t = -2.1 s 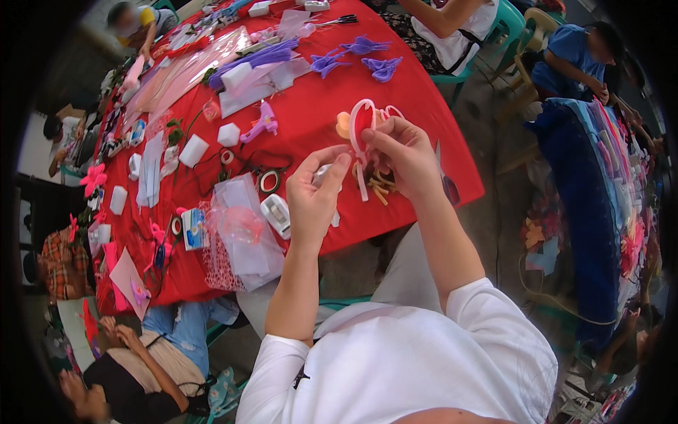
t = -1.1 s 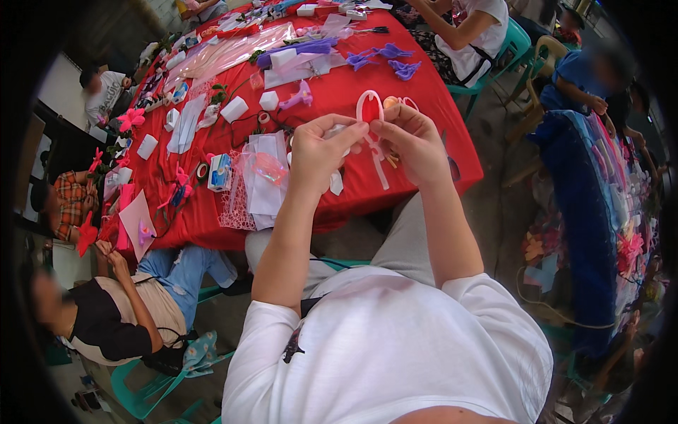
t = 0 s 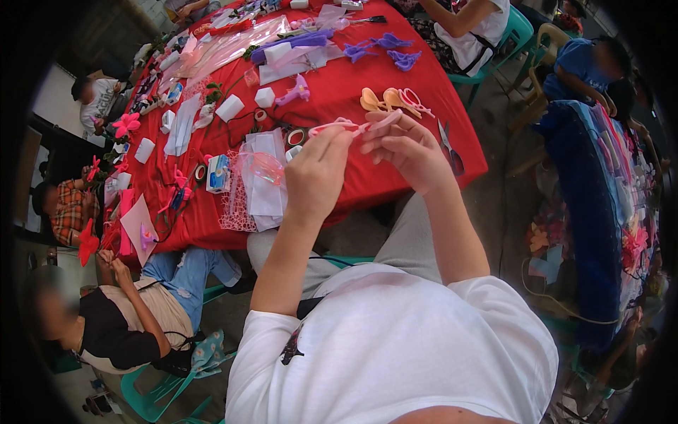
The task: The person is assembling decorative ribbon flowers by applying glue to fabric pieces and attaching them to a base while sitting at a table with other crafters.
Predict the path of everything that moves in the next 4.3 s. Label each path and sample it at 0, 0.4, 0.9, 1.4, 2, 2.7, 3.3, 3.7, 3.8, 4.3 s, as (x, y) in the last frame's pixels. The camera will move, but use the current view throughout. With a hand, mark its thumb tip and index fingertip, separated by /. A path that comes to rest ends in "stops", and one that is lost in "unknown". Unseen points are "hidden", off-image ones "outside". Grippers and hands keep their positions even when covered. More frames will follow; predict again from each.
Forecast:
pink and red pipe-cleaner petal loop: (341, 128) (350, 160) (352, 156) (348, 150) (354, 156) (371, 176) stops
bunch of tan and dark brown pipe-cleaner loops: (383, 133) (383, 133) (383, 133) (383, 133) (383, 133) (383, 133) (399, 131) (411, 133) stops
left hand: (349, 141)/(351, 133) (359, 154)/(359, 148) (363, 154)/(359, 149) (351, 150)/(354, 144) (354, 154)/(349, 151) (366, 170)/(355, 169) (358, 177)/(364, 169) (358, 181)/(368, 167) stops
right hand: (386, 130)/(373, 119) (383, 150)/(376, 147) (383, 150)/(381, 139) (376, 160)/(377, 149) (388, 159)/(382, 151) (382, 164)/(380, 162) (404, 155)/(397, 146) (386, 156)/(383, 149) (385, 163)/(382, 158) (382, 164)/(381, 161)

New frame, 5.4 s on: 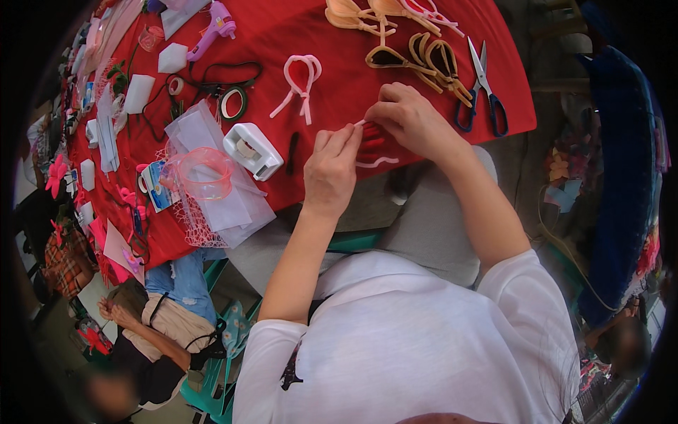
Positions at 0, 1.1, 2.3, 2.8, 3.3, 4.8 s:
left hand: (351, 149)/(359, 126) (353, 152)/(364, 128) (364, 135)/(363, 128) (364, 136)/(363, 129) (362, 148)/(362, 137) (346, 150)/(353, 136)

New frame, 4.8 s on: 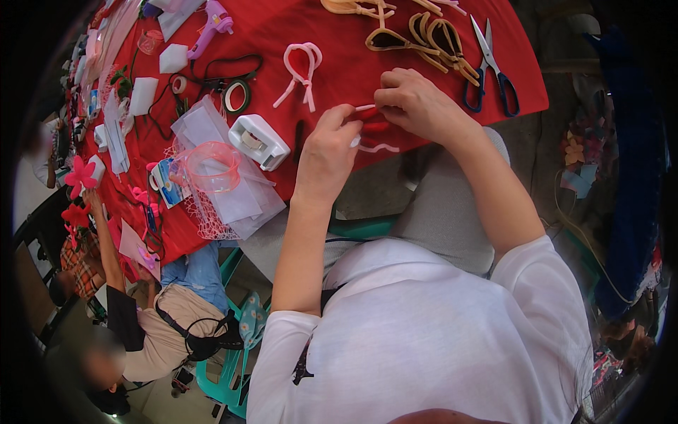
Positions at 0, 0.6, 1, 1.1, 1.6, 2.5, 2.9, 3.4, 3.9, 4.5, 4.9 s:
pink and red pipe-cleaner petal loop: (368, 122) (368, 122) (373, 121) (374, 120) (372, 119) (368, 120) (372, 118) (370, 118) (364, 116) (362, 117) (353, 119)
left hand: (353, 135)/(359, 121) (354, 134)/(357, 121) (366, 127)/(367, 117) (366, 125)/(368, 115) (365, 122)/(368, 111) (361, 133)/(362, 123) (367, 125)/(369, 116) (363, 129)/(365, 119) (365, 131)/(365, 123) (366, 129)/(364, 120) (356, 151)/(360, 143)

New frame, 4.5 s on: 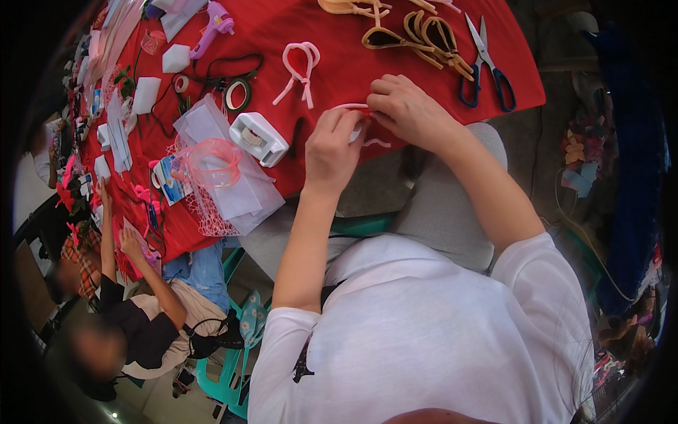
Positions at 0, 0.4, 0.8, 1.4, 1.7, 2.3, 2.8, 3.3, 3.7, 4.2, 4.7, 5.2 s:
left hand: (364, 125)/(362, 116) (354, 147)/(358, 139) (355, 135)/(359, 126) (361, 122)/(365, 106) (362, 121)/(366, 110) (362, 114)/(361, 107) (366, 110)/(362, 107) (363, 107)/(357, 103) (365, 106)/(359, 102) (360, 109)/(356, 103) (362, 111)/(360, 105) (344, 120)/(345, 105)
right hand: (377, 115)/(376, 110) (380, 111)/(380, 109) (379, 116)/(378, 110) (377, 115)/(376, 111) (381, 115)/(379, 108) (382, 118)/(376, 110) (386, 116)/(382, 108) (381, 118)/(375, 114) (393, 130)/(390, 123) (397, 122)/(394, 111) (375, 113)/(372, 106) (377, 106)/(375, 106)

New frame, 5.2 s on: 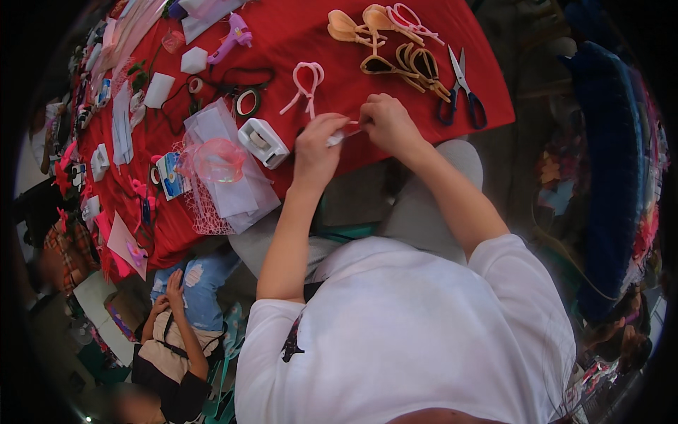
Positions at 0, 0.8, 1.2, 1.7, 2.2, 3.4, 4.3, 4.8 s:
pink and red pipe-cleaner petal loop: (350, 127) (347, 130) (356, 131) (357, 123) (347, 125) (350, 131) (347, 132) (344, 173)
left hand: (340, 133)/(342, 120) (340, 128)/(337, 119) (356, 135)/(355, 128) (357, 140)/(360, 127) (353, 138)/(359, 129) (352, 135)/(349, 125) (351, 131)/(343, 123) (358, 157)/(352, 149)
right hand: (369, 123)/(367, 123) (371, 127)/(368, 126) (368, 127)/(366, 125) (368, 131)/(370, 128) (366, 132)/(366, 130) (363, 136)/(365, 132) (364, 138)/(362, 130) (378, 171)/(368, 157)

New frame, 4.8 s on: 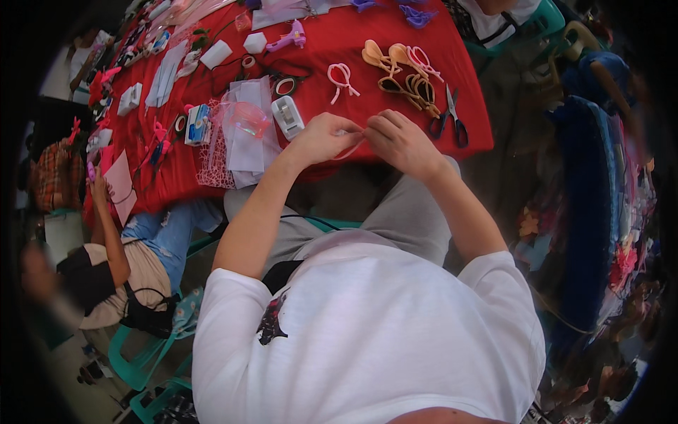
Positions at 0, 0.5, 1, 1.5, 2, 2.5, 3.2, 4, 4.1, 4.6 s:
pink and red pipe-cleaner petal loop: (349, 146) (341, 158) (338, 148) (336, 151) (351, 147) (354, 159) (344, 158) (345, 144) (344, 142) (342, 137)
left hand: (362, 137)/(358, 135) (356, 145)/(355, 147) (348, 136)/(353, 139) (346, 134)/(349, 138) (355, 145)/(354, 146) (355, 159)/(352, 159) (348, 157)/(347, 155) (353, 146)/(351, 142) (355, 147)/(352, 141) (347, 146)/(343, 135)
right hand: (376, 146)/(371, 132) (373, 155)/(368, 146) (366, 142)/(375, 112) (364, 142)/(362, 138) (364, 153)/(357, 144) (372, 157)/(366, 152) (364, 159)/(366, 152) (361, 148)/(365, 142) (361, 146)/(364, 140) (356, 142)/(355, 137)

